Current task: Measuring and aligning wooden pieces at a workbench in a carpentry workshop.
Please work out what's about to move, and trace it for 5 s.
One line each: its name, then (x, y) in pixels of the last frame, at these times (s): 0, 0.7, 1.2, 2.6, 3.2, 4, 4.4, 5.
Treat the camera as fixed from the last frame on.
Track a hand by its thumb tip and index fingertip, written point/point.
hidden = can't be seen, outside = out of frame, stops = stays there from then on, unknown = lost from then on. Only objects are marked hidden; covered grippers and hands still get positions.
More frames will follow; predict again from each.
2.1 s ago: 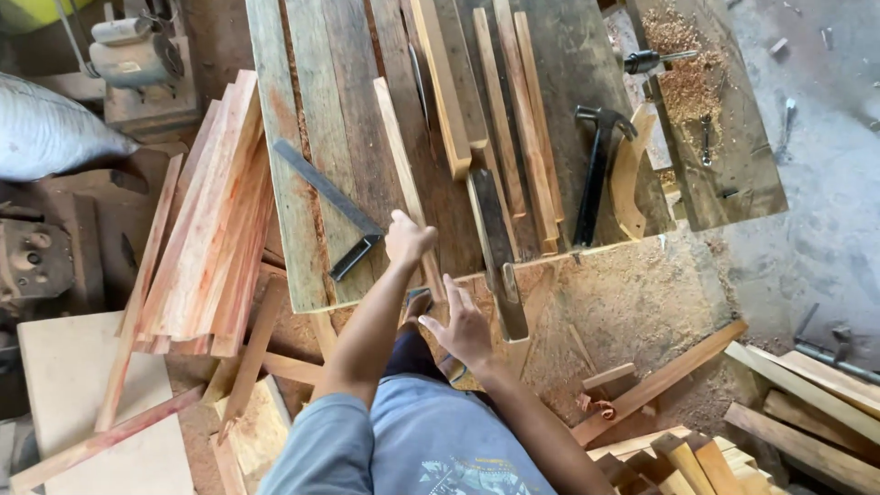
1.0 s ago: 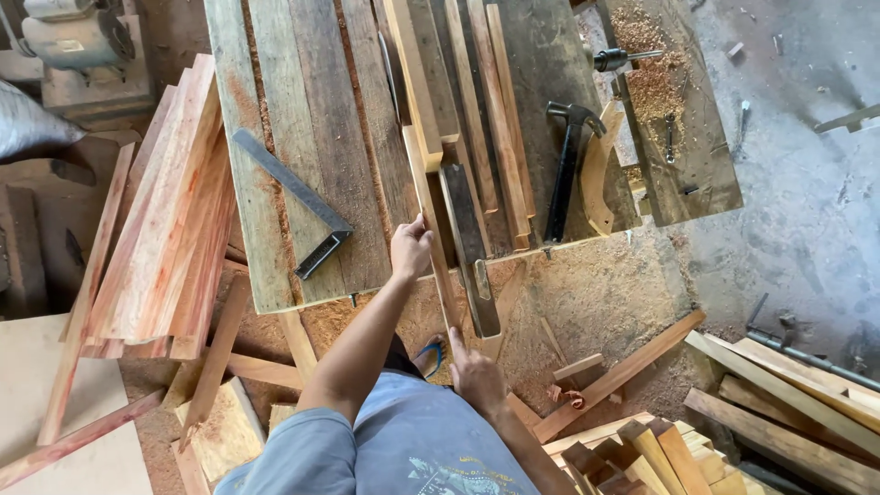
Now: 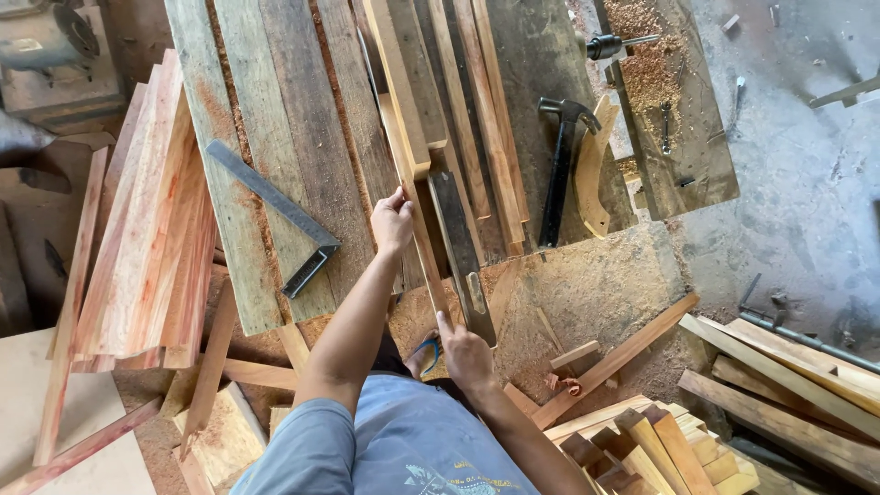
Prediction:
pale wooden strip: (415, 209) (407, 181) (396, 149) (392, 134) (394, 132) (392, 122) (392, 116) (391, 109)
left hand: (409, 201)/(404, 190) (414, 220)/(408, 210) (408, 192)/(401, 181) (403, 182)/(397, 172) (409, 198)/(404, 189) (408, 186)/(403, 179) (408, 180)/(403, 173) (410, 193)/(407, 186)
right hand: (451, 334)/(442, 312) (444, 311)/(434, 284) (435, 277)/(424, 249) (431, 260)/(421, 234) (432, 257)/(421, 230) (431, 245)/(426, 228) (431, 239)/(427, 226) (427, 229)/(421, 207)

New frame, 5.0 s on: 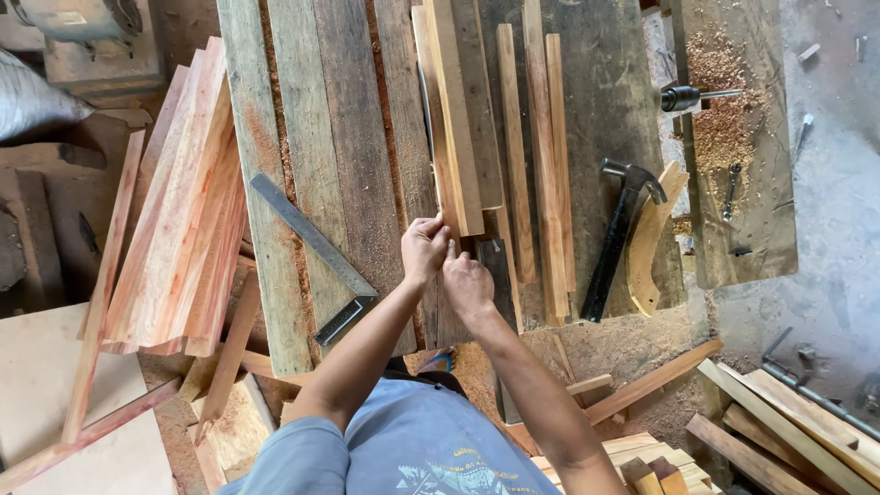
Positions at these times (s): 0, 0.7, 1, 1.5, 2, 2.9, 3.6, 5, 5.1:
pale wooden strip: (436, 132) (437, 124) (433, 125) (436, 125) (435, 120) (438, 123) (427, 98) (416, 87) (417, 87)
curved wooden push stick: (648, 235) (648, 235) (648, 235) (648, 235) (662, 252) (493, 305) (474, 258) (451, 213) (452, 208)
left hand: (446, 227)/(443, 217) (440, 255)/(445, 220) (442, 256)/(450, 217) (454, 260)/(445, 212) (449, 256)/(444, 208) (443, 240)/(440, 193) (442, 234)/(439, 190) (406, 41)/(399, 43) (406, 41)/(399, 42)
right hand: (458, 266)/(454, 241) (454, 259)/(455, 231) (452, 263)/(455, 232) (620, 283)/(664, 263) (637, 307)/(658, 273) (485, 368)/(503, 326) (472, 344)/(485, 302) (446, 339)/(461, 295) (446, 334)/(461, 289)

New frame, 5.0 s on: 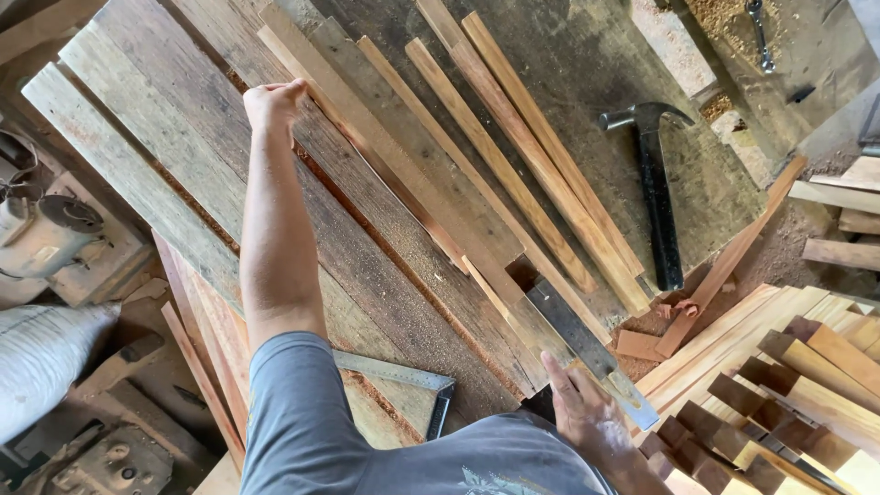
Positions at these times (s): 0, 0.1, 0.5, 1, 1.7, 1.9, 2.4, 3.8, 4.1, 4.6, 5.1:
pale wooden strip: (360, 148) (361, 148) (353, 135) (341, 118) (314, 92) (306, 89) (287, 71) (288, 176) (362, 260) (435, 315) (450, 353)
metal try square: (378, 367) (378, 367) (378, 367) (378, 367) (378, 367) (378, 367) (378, 367) (378, 367) (378, 367) (378, 367) (342, 435)
curved wooden push stick: (506, 313) (505, 311) (495, 296) (484, 283) (454, 252) (439, 246) (382, 190) (618, 185) (627, 214) stops
left hand: (305, 81)/(299, 87) (305, 80)/(298, 85) (301, 73)/(294, 77) (302, 73)/(294, 77) (305, 79)/(298, 81) (305, 79)/(298, 83) (304, 78)/(301, 83) (334, 222)/(319, 209) (418, 295)/(391, 288) (467, 338)/(442, 338) (400, 423)/(385, 422)
right hand: (556, 390)/(549, 350) (555, 388)/(546, 347) (544, 375)/(535, 336) (534, 369)/(522, 323) (501, 327)/(482, 293) (489, 326)/(469, 286) (438, 259)/(411, 220) (636, 247)/(649, 197) (638, 263)/(648, 228) (528, 379)/(507, 341) (555, 417)/(520, 363)

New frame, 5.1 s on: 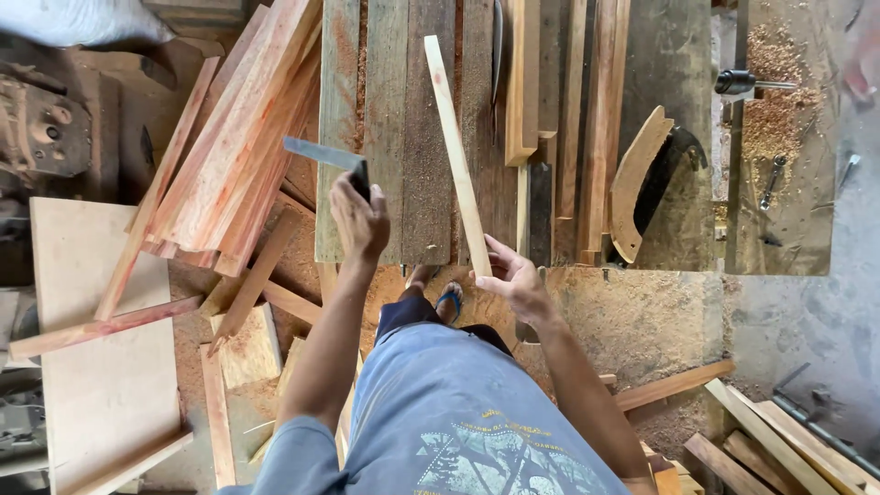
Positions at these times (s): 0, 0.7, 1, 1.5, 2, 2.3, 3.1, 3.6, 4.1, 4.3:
pale wooden strip: (458, 161) (457, 125) (454, 116) (452, 124) (439, 133) (414, 159) (427, 212) (449, 186) (433, 160) (435, 163)
metal try square: (334, 157) (541, 154) (542, 137) (531, 119) (511, 102) (473, 56) (336, 5) (350, 144) (355, 150) (355, 150)
left hand: (375, 187)/(364, 181) (454, 183)/(454, 173) (449, 171)/(453, 164) (441, 152)/(446, 148) (424, 135)/(428, 130) (385, 102)/(387, 95) (328, 111)/(328, 107) (360, 199)/(366, 216) (409, 183)/(410, 189) (408, 162)/(406, 162)
right hand: (478, 280)/(483, 236) (482, 222)/(484, 190) (478, 206)/(478, 176) (472, 186)/(471, 158) (458, 234)/(468, 182) (453, 300)/(456, 224) (504, 350)/(497, 293) (479, 292)/(489, 262) (463, 269)/(480, 237) (466, 272)/(484, 237)

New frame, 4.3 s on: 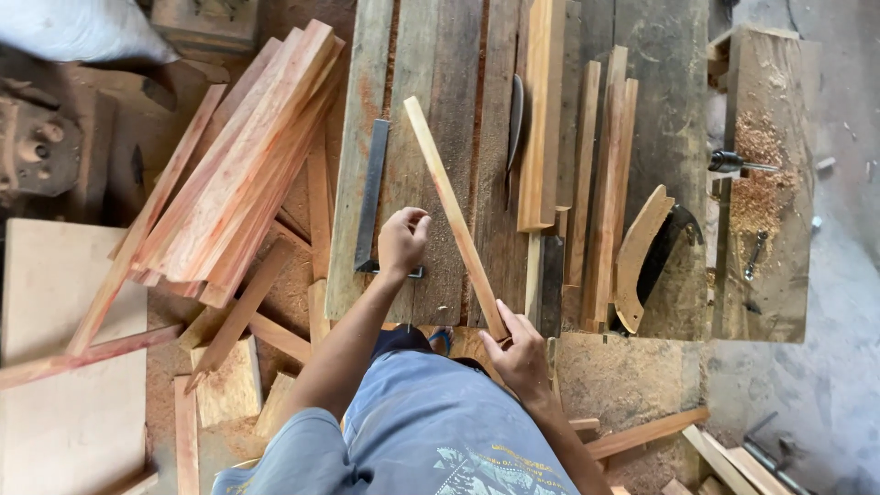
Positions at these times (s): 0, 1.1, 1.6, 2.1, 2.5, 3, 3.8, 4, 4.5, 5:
pale wooden strip: (458, 221) (477, 281) (525, 225) (512, 292) (518, 279) (516, 273) (519, 267) (519, 263) (519, 251) (517, 249)
left hand: (429, 216)/(426, 215) (448, 251)/(448, 224) (539, 271)/(532, 239) (517, 278)/(509, 250) (523, 258)/(519, 245) (522, 249)/(515, 239) (522, 246)/(515, 234) (523, 242)/(517, 228) (522, 231)/(514, 213) (516, 257)/(512, 249)
right hand: (483, 332)/(503, 298) (507, 397)/(523, 371) (507, 419)/(561, 389) (486, 421)/(513, 393) (499, 418)/(517, 388) (500, 410)/(509, 386) (501, 403)/(509, 380) (505, 395)/(511, 375) (508, 387)/(510, 364) (506, 382)/(508, 359)

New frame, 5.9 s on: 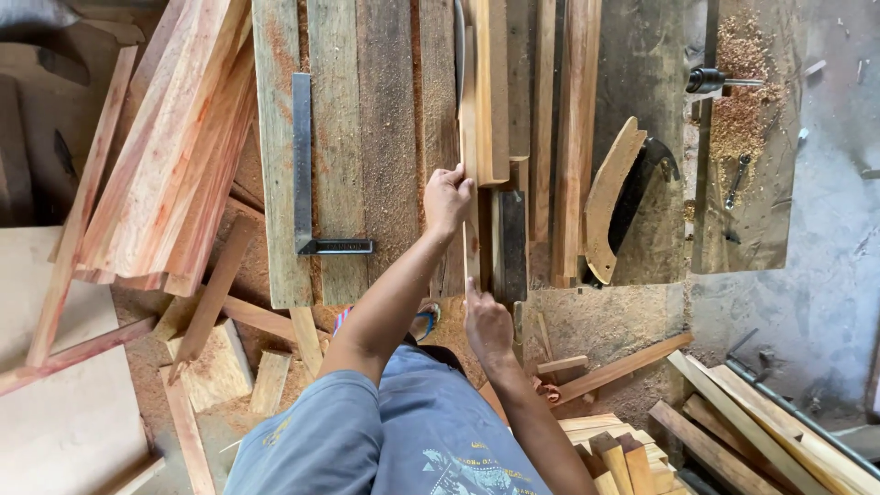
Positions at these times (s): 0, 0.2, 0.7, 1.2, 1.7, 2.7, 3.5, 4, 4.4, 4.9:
pale wooden strip: (467, 162) (469, 158) (468, 151) (467, 134) (466, 123) (469, 106) (468, 86) (472, 79) (470, 78) (475, 90)
curved wooden push stick: (604, 197) (604, 197) (604, 197) (604, 197) (604, 197) (604, 197) (604, 197) (604, 197) (604, 197) (621, 192)
left hand: (471, 178)/(465, 169) (470, 177)/(464, 169) (466, 197)/(462, 191) (465, 178)/(462, 176) (464, 181)/(462, 183) (467, 173)/(468, 173) (463, 192)/(468, 186) (462, 193)/(469, 171) (457, 217)/(476, 177) (468, 214)/(478, 174)
right hand: (471, 302)/(471, 279) (475, 297)/(471, 276) (471, 290)/(467, 268) (468, 274)/(469, 250) (467, 266)/(467, 243) (470, 252)/(466, 224) (469, 229)/(467, 208) (471, 216)/(469, 197) (468, 214)/(471, 205) (585, 256)/(617, 230)

